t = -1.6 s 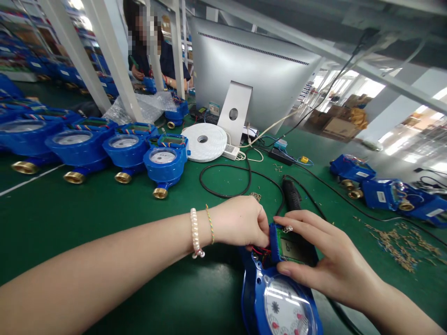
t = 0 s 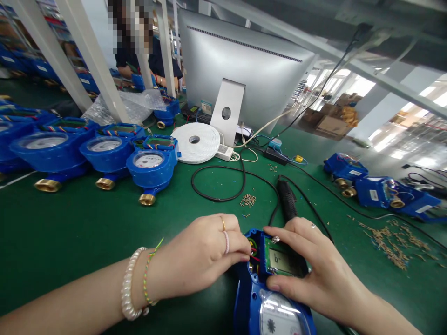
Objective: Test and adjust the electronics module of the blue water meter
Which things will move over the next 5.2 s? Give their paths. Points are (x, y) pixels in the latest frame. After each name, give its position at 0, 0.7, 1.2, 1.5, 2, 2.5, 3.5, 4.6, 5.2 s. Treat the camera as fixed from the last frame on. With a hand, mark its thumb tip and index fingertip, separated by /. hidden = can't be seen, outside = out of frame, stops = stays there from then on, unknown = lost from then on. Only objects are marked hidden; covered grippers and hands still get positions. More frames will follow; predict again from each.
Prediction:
blue water meter: (274, 298) (289, 304) (290, 288) (288, 288) (297, 288) (293, 287) (310, 283) (297, 295) (319, 304)
LCD circuit module in blue tray with wires: (284, 257) (292, 262) (278, 262) (286, 262) (295, 262) (278, 261) (302, 262) (280, 262) (283, 264)
left hand: (246, 254)/(249, 259) (271, 280)/(282, 239) (259, 268)/(274, 236) (257, 273)/(270, 236) (281, 258)/(274, 236) (277, 280)/(281, 235) unknown
right hand: (267, 279)/(267, 232) (330, 296)/(297, 208) (326, 261)/(300, 236) (319, 283)/(294, 238) (312, 286)/(295, 241) (324, 282)/(298, 238) (319, 276)/(301, 239) (322, 264)/(313, 245) (333, 280)/(337, 266)

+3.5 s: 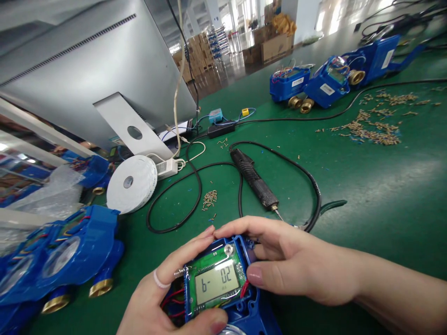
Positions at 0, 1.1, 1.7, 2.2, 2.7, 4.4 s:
blue water meter: (227, 309) (232, 326) outside outside outside outside
LCD circuit module in blue tray with wires: (215, 279) (199, 293) (189, 305) (176, 320) outside (204, 308)
right hand: (249, 277)/(219, 237) (256, 250)/(234, 235) (243, 291)/(228, 276) (226, 296)/(203, 302) (209, 301)/(217, 295) unknown

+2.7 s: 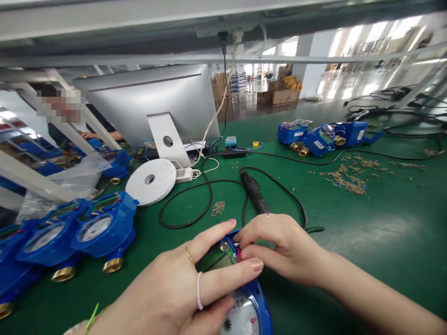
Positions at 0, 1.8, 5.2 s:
LCD circuit module in blue tray with wires: (220, 265) (230, 265) (230, 269)
left hand: (215, 283)/(254, 270) (234, 278)/(256, 254) (229, 276)/(257, 256)

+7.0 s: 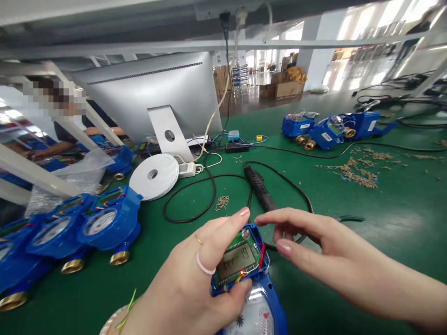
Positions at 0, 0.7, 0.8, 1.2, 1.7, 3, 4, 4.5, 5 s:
blue water meter: (251, 296) (238, 291) (240, 290) (242, 292) (243, 298) (247, 291) stops
LCD circuit module in blue tray with wires: (235, 260) (235, 253) (243, 252) (250, 246) (249, 249) (239, 253) (222, 256) (217, 258) (211, 261)
left hand: (233, 269)/(244, 214) (236, 317)/(216, 219) (214, 301)/(202, 231) (214, 270)/(224, 263) (217, 253)/(211, 260) unknown
right hand: (277, 244)/(264, 229) (244, 230)/(236, 223) (247, 228)/(240, 222) (255, 226)/(249, 221) (255, 229)/(247, 223) (251, 229)/(240, 222) (268, 253)/(263, 257) (263, 260)/(256, 267) (257, 303)/(251, 278)

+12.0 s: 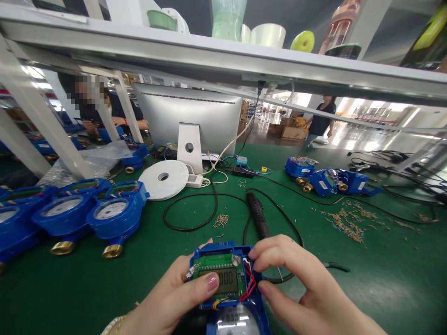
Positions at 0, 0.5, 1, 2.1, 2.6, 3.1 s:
blue water meter: (236, 309) (235, 309) (240, 309) (249, 305) (247, 306) (251, 311)
LCD circuit module in blue tray with wires: (217, 278) (217, 281) (217, 285) (205, 274) (204, 270) (208, 268)
left hand: (223, 273)/(236, 263) (221, 277)/(233, 266) (217, 278)/(220, 251) (205, 266)/(212, 249) (202, 258)/(206, 250) (211, 260)/(210, 247)
right hand: (265, 278)/(255, 274) (264, 325)/(262, 312) (260, 298)/(265, 298) (246, 270)/(240, 276) (236, 282)/(230, 287) (244, 269)/(236, 279)

